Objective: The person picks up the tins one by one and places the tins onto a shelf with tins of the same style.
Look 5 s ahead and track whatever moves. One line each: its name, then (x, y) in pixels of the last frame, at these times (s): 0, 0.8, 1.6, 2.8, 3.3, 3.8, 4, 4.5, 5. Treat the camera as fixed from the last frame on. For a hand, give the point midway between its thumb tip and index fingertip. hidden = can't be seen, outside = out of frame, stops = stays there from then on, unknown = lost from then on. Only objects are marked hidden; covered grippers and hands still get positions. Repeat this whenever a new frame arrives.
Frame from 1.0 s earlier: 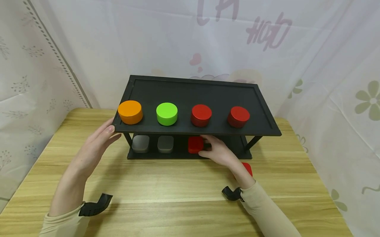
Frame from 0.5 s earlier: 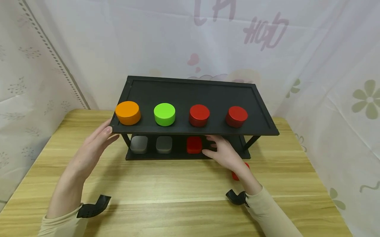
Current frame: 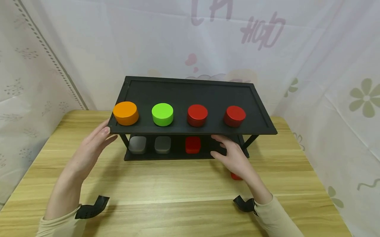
red rounded square tin: (236, 174) (236, 174) (236, 174) (239, 171) (240, 171) (240, 169) (240, 166) (238, 161) (234, 154)
right hand: (206, 145) (219, 148) (230, 158) (234, 172) (235, 172) (235, 170) (235, 167) (232, 161) (228, 154)

